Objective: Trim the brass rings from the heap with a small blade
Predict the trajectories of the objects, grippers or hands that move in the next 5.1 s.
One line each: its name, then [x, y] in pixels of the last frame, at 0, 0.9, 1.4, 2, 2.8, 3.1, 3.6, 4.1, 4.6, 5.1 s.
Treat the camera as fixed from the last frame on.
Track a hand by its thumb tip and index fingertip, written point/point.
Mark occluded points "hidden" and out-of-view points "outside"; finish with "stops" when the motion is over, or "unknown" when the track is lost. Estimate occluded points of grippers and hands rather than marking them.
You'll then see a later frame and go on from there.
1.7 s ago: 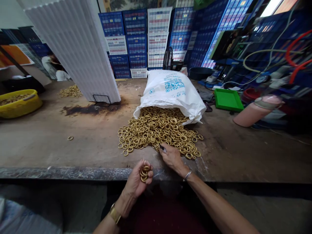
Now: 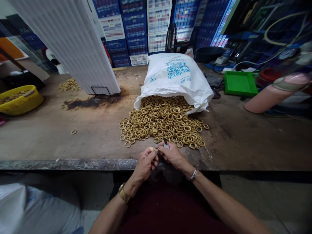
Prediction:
small blade: [166, 144] [160, 153] [158, 142] [160, 141] [167, 140] [166, 140] [165, 140] [161, 148] [158, 149] [163, 141]
left hand: [156, 150]/[156, 155] [154, 150]/[154, 156] [152, 150]/[151, 156] [147, 150]/[145, 152] [157, 145]/[158, 147] [157, 145]/[158, 148] [157, 145]/[156, 151] [152, 145]/[152, 149] [152, 146]/[152, 151] [149, 145]/[151, 150]
right hand: [158, 146]/[159, 148] [161, 155]/[158, 157] [159, 145]/[159, 140] [159, 143]/[158, 142] [159, 144]/[162, 146] [158, 141]/[161, 144] [158, 142]/[159, 145] [159, 149]/[157, 151] [159, 151]/[157, 152] [156, 143]/[155, 146]

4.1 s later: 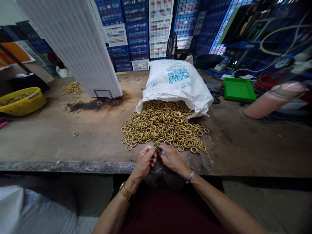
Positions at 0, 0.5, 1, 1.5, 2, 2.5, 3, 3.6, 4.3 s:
small blade: [162, 151] [160, 153] [165, 145] [166, 145] [165, 149] [166, 147] [161, 155] [161, 149] [150, 148]
handful of brass rings: hidden hidden [148, 162] [149, 161] [151, 163] [153, 165] [149, 167] [145, 170] [140, 166]
brass ring: hidden hidden [154, 148] [156, 150] [156, 151] [158, 155] [157, 153] hidden hidden
left hand: [154, 148]/[154, 153] [154, 149]/[154, 155] [150, 148]/[152, 153] [153, 150]/[150, 153] [155, 152]/[155, 153] [158, 152]/[158, 155] [158, 153]/[156, 155] [148, 157]/[149, 159] [143, 155]/[141, 159]
right hand: [160, 153]/[158, 154] [161, 154]/[158, 155] [158, 147]/[156, 149] [158, 148]/[159, 149] [158, 149]/[159, 152] [159, 148]/[160, 152] [162, 157]/[160, 160] [162, 151]/[159, 150] [153, 151]/[150, 147]

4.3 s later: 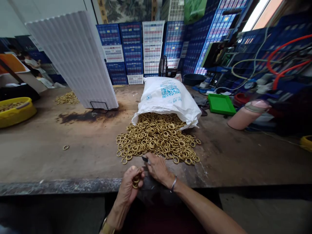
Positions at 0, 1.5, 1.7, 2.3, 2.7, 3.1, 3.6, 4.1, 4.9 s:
small blade: [146, 161] [161, 161] [160, 162] [156, 170] [155, 170] [161, 160] [157, 157] [162, 158] [164, 165]
handful of brass rings: [136, 181] [149, 180] [149, 181] [150, 191] [150, 198] [151, 206] hidden hidden hidden
left hand: [139, 169]/[137, 173] [151, 167]/[153, 170] [151, 167]/[152, 172] [150, 167]/[150, 172] [149, 168]/[149, 173] [156, 196]/[155, 203] unknown
right hand: [149, 164]/[146, 160] [153, 164]/[154, 166] [153, 165]/[153, 167] [156, 171]/[154, 174] [156, 172]/[154, 175] [160, 162]/[158, 161] [156, 159]/[156, 155] [159, 160]/[158, 160] [157, 165]/[159, 168]

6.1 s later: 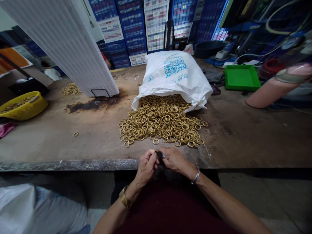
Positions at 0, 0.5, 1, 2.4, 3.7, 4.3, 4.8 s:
small blade: [161, 155] [156, 141] [160, 144] [158, 153] [162, 136] [165, 135] [165, 137]
handful of brass rings: hidden hidden [145, 160] hidden [150, 155] hidden hidden
brass ring: hidden hidden hidden hidden [151, 139] [157, 142] [157, 145]
left hand: [156, 152]/[157, 159] [150, 154]/[151, 158] [146, 148]/[147, 152] [151, 151]/[153, 158] [151, 146]/[152, 150] [156, 146]/[157, 142] [156, 147]/[158, 145]
right hand: [163, 157]/[161, 158] [156, 144]/[158, 140] [157, 145]/[157, 144] [159, 155]/[156, 157] [163, 136]/[159, 135] [158, 141]/[157, 141] [157, 142]/[158, 143]

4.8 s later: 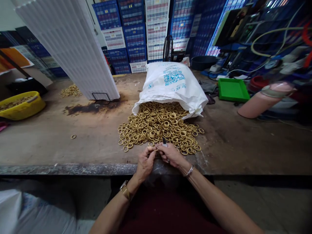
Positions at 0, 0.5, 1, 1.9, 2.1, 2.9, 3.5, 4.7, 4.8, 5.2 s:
small blade: [164, 142] [163, 146] [159, 154] [159, 147] [159, 148] [160, 148] [157, 155] [151, 144] [151, 146] [157, 148]
handful of brass rings: hidden hidden hidden [146, 165] [145, 165] [148, 166] [146, 165] [138, 162] [138, 162] [142, 158]
left hand: [155, 152]/[158, 150] [156, 153]/[157, 155] [154, 153]/[153, 154] [147, 153]/[149, 157] [148, 153]/[147, 158] [151, 155]/[152, 158] [148, 154]/[149, 157] [139, 152]/[140, 155] [139, 152]/[140, 154] [148, 154]/[148, 152]
right hand: [157, 147]/[158, 148] [156, 148]/[159, 153] [159, 155]/[157, 157] [153, 151]/[154, 157] [151, 152]/[153, 156] [153, 151]/[155, 156] [156, 156]/[155, 159] [154, 147]/[153, 146] [154, 148]/[153, 147] [150, 153]/[153, 155]

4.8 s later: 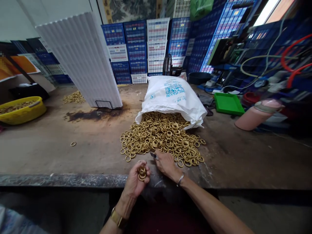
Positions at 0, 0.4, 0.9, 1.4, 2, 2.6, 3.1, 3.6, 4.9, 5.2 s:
small blade: [154, 155] [162, 158] [161, 157] [164, 157] [157, 167] [156, 145] [159, 147] [157, 149] [163, 158] [165, 161]
handful of brass rings: [142, 173] [146, 169] hidden hidden hidden [147, 177] [146, 174] [147, 173] [151, 179] [151, 179]
brass ring: hidden hidden hidden hidden hidden hidden hidden [152, 160] [155, 166] [156, 165]
left hand: [143, 162]/[144, 164] [153, 165]/[152, 162] [154, 165]/[154, 167] [152, 163]/[153, 168] [153, 163]/[153, 170] [149, 165]/[149, 168] [148, 163]/[147, 166] [149, 163]/[150, 165] [155, 165]/[155, 169] [154, 164]/[155, 168]
right hand: [157, 158]/[156, 157] [155, 163]/[158, 165] [155, 160]/[157, 166] [157, 161]/[158, 165] [159, 170]/[157, 172] [158, 147]/[156, 141] [159, 148]/[158, 146] [158, 150]/[157, 151] [156, 161]/[157, 165] [158, 162]/[158, 165]

